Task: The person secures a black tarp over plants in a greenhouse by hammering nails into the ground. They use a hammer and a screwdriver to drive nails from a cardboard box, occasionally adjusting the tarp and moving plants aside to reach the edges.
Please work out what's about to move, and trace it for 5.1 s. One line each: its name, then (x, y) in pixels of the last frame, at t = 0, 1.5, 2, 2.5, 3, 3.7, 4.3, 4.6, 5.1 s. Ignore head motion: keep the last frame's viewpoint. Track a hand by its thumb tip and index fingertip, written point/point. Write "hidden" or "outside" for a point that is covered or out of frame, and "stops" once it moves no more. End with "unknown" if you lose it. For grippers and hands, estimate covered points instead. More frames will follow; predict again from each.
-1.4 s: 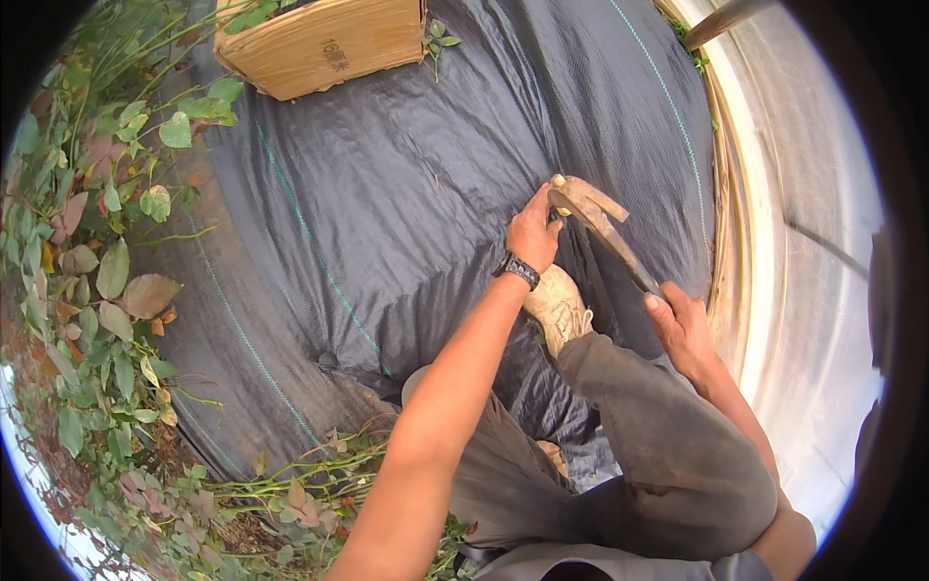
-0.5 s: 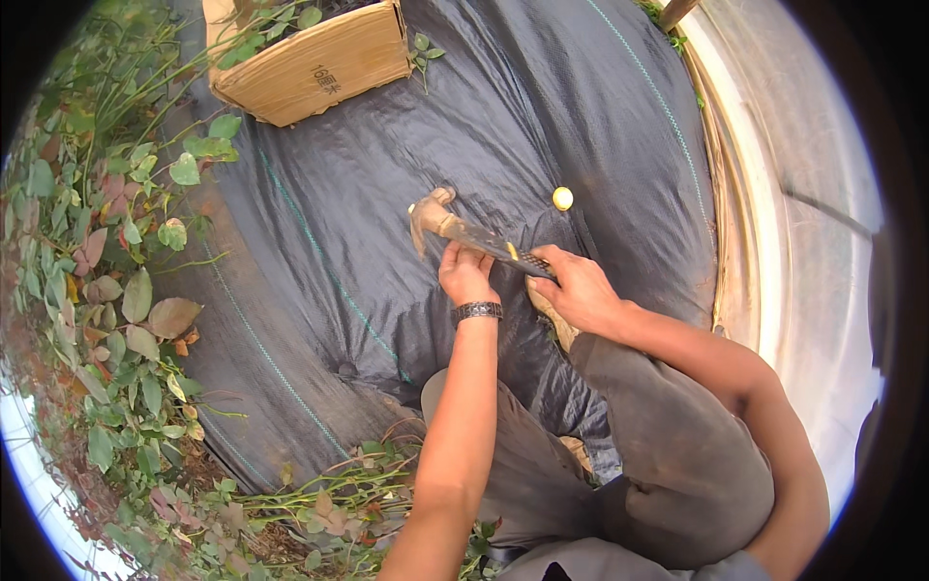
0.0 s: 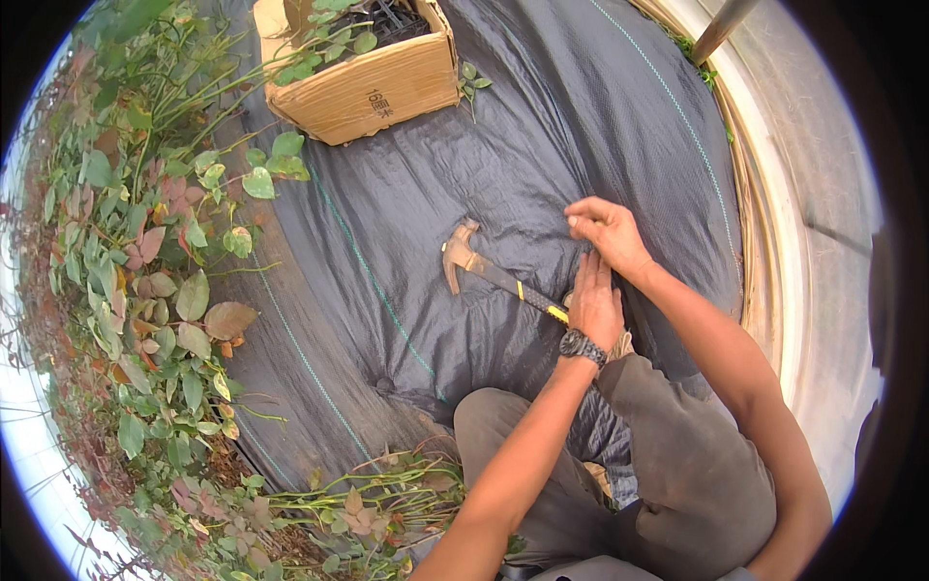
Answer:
yellow and black screwdriver: (575, 222) (491, 206) stops
black plastic ground nail: hidden hidden hidden hidden hidden outside (627, 233) stops
left hand: (611, 289)/(599, 252) (600, 279)/(598, 239) (607, 289)/(611, 235) (603, 285)/(605, 235) (623, 291)/(627, 240) (616, 285)/(621, 237) stops
right hand: (571, 224)/(570, 214) (627, 254)/(626, 217) (645, 245)/(632, 201) (488, 78)/(476, 67) (397, 45)/(380, 30) outside (653, 246)/(643, 233) (647, 234)/(639, 227) (629, 230)/(633, 227)

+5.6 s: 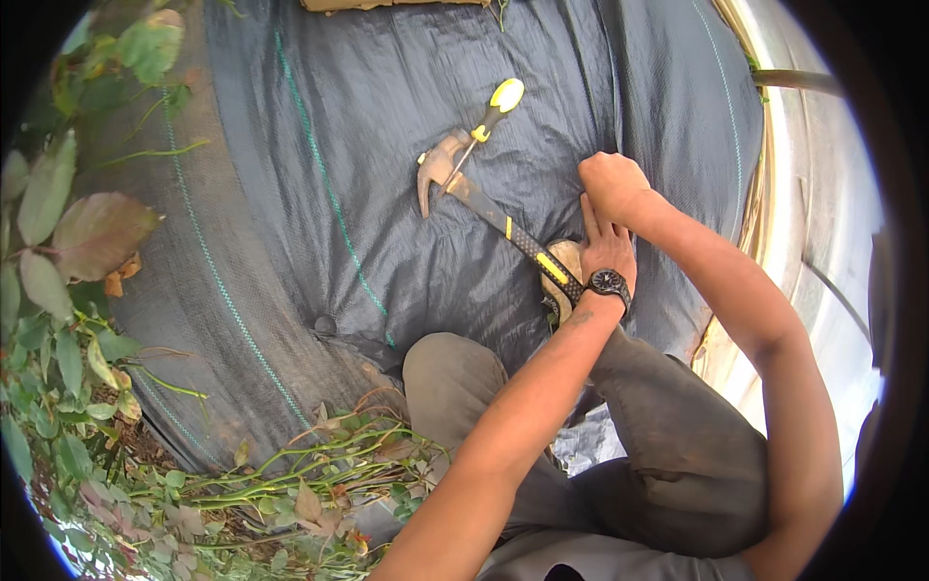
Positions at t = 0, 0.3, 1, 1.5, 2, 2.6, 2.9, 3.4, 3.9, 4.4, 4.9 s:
claw hammer with black and yellow handle: (495, 215) (495, 215) (484, 217) (503, 250) (628, 323) (721, 250) (691, 269) (660, 260) (657, 255) (695, 266) (664, 258)
left hand: (617, 240)/(609, 204) (604, 239)/(611, 196) (609, 188)/(614, 171) (611, 184)/(609, 169) (611, 196)/(610, 181) (615, 190)/(612, 180) (618, 191)/(619, 182) (612, 195)/(619, 180) (612, 192)/(618, 183) (618, 193)/(618, 182) (610, 195)/(618, 178)
right hand: (598, 191)/(598, 186) (601, 179)/(606, 173) (555, 291)/(558, 274) (584, 295)/(581, 278) (672, 382)/(674, 369) (681, 325)/(685, 318) (663, 339)/(669, 331) (654, 332)/(661, 327) (657, 326)/(664, 324) (659, 322)/(670, 322) (652, 314)/(661, 315)

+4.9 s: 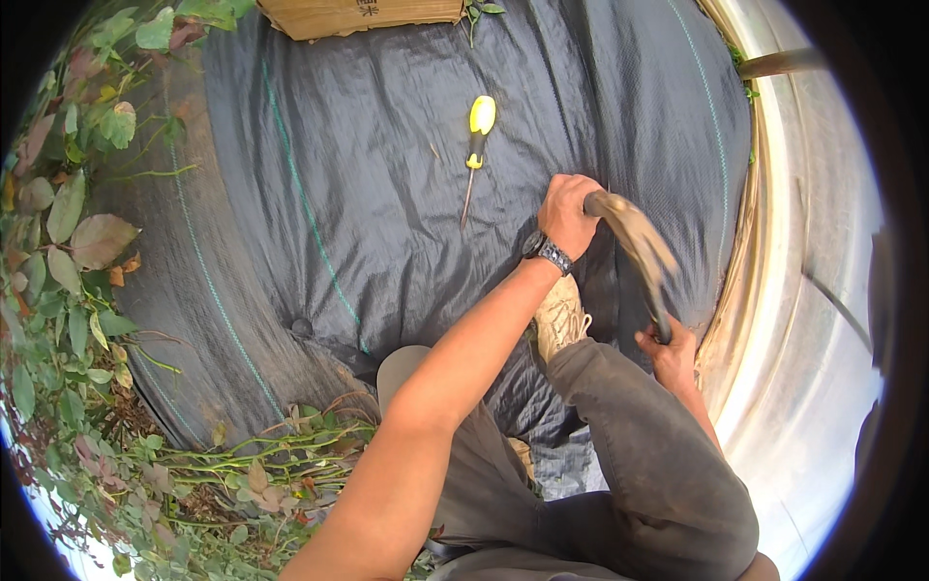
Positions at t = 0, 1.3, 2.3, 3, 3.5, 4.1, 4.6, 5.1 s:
claw hammer with black and yellow handle: (649, 273) (647, 264) (631, 273) (629, 270) (622, 265) (623, 266) (629, 278) (627, 269)
left hand: (593, 208)/(599, 190) (600, 208)/(599, 180) (577, 210)/(602, 176) (556, 188)/(601, 175) (556, 187)/(601, 175) stops
right hand: (638, 333)/(648, 334) (632, 328)/(646, 332) (618, 334)/(632, 337) (613, 331)/(628, 335) (603, 330)/(618, 336) (602, 329)/(616, 335) (603, 336)/(615, 342) (601, 328)/(614, 335)

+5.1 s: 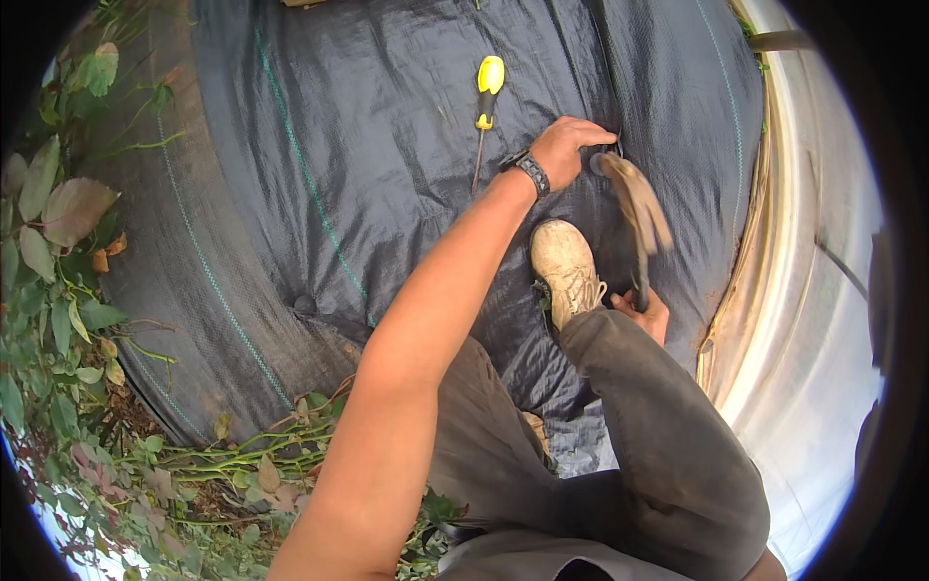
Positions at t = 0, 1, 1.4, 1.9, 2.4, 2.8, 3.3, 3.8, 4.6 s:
claw hammer with black and yellow handle: (639, 237) (645, 248) (636, 243) (634, 236) (630, 235) (620, 231) (638, 237) (624, 234) (621, 228)

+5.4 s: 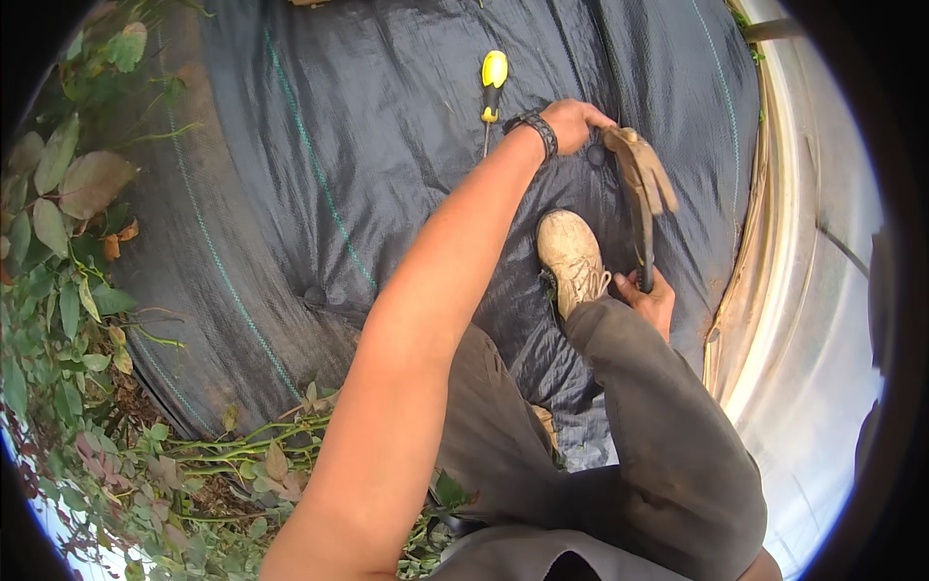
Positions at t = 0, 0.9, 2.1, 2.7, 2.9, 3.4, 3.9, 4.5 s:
claw hammer with black and yellow handle: (643, 215) (609, 226) (618, 226) (643, 230) (645, 238) (642, 347) (642, 390) (638, 432)
yellow and black screwdriver: (491, 100) (469, 72) (491, 245) (493, 236) (487, 226) (522, 363) (536, 429) (538, 467)
cardboard box of black nails: outside outside (455, 61) (456, 95) (464, 104) (514, 275) (541, 370) (540, 416)
left hand: (576, 127)/(611, 124) (479, 73)/(457, 41) (512, 233)/(521, 221) (505, 236)/(518, 208) (505, 227)/(512, 203) (532, 365)/(540, 345) (542, 433)/(547, 419) (544, 470)/(553, 455)
right hand: (614, 275)/(624, 282) (596, 289)/(606, 285) (596, 280)/(606, 281) (602, 279)/(604, 286) (601, 273)/(606, 281) (610, 248)/(605, 264) (610, 239)/(606, 253) (618, 400)/(612, 402)

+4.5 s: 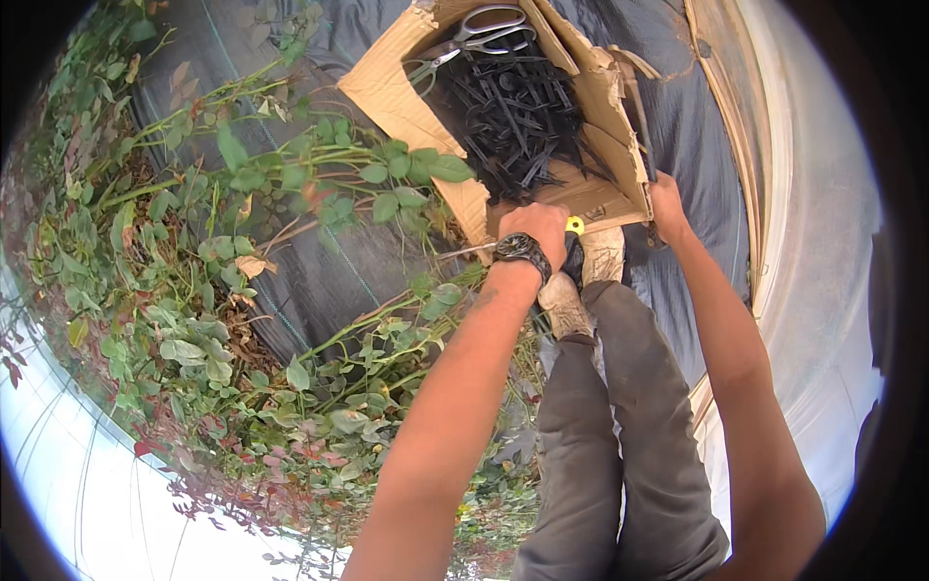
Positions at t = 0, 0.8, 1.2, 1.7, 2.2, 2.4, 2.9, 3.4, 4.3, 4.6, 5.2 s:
claw hammer with black and yellow handle: (642, 131) (656, 251) (650, 245) (587, 356) stops
yellow and black screwdriver: (540, 234) (606, 304) (589, 271) (576, 301) stops
cardboard box of black nails: (511, 123) (530, 200) stops
black woven tarp: (660, 276) (660, 276) (660, 276) (660, 276) (578, 242) (591, 249) (593, 275) (570, 284) (597, 242) (595, 237) (578, 248)
leafy rose branch: hidden (371, 327) (371, 327) (371, 327) (371, 327) (371, 327) (325, 262) (289, 318) (291, 305) (317, 287) hidden
left hand: (547, 234)/(558, 219) (631, 314)/(608, 297) (590, 299)/(587, 281) (508, 376)/(515, 372) (431, 280)/(420, 264) (429, 269)/(421, 257) (335, 220)/(333, 198) (267, 222)/(268, 182) (287, 203)/(292, 168) (340, 189)/(343, 154) (436, 245)/(434, 225)
right hand: (637, 177)/(631, 183) (645, 269)/(653, 274) (653, 268)/(661, 261) (484, 273)/(472, 264) (481, 224)/(476, 220) (483, 220)/(479, 214) (503, 214)/(496, 198) (511, 223)/(501, 212) (481, 226)/(478, 190) (463, 233)/(461, 205) (472, 250)/(474, 216)

